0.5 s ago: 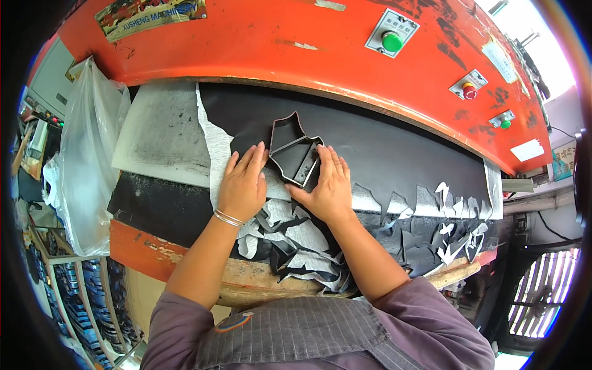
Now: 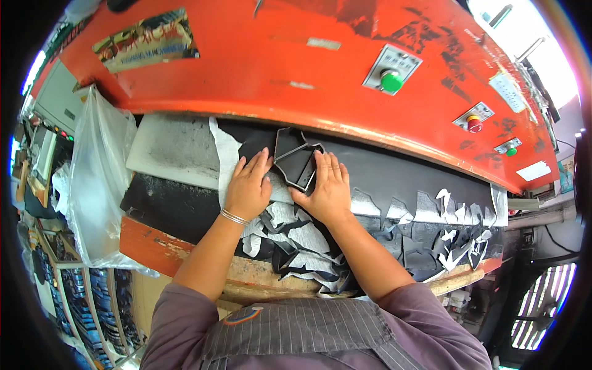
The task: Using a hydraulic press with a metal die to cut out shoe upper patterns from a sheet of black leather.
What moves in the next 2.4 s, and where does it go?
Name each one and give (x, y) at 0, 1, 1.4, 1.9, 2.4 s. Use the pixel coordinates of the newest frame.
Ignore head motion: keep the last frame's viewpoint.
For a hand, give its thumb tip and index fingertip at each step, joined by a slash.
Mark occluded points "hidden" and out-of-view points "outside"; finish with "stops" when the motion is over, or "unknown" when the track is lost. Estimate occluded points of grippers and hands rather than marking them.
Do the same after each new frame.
metal cutting die: (297, 159) hidden hidden (272, 233) (306, 230)
left hand: (265, 179)/(264, 150) (289, 276)/(282, 275) (295, 301)/(287, 298) (288, 271)/(288, 263) (300, 239)/(300, 214)
right hand: (295, 191)/(323, 151) (535, 198)/(536, 189) (379, 234)/(397, 193) (289, 231)/(304, 205) (307, 236)/(305, 234)

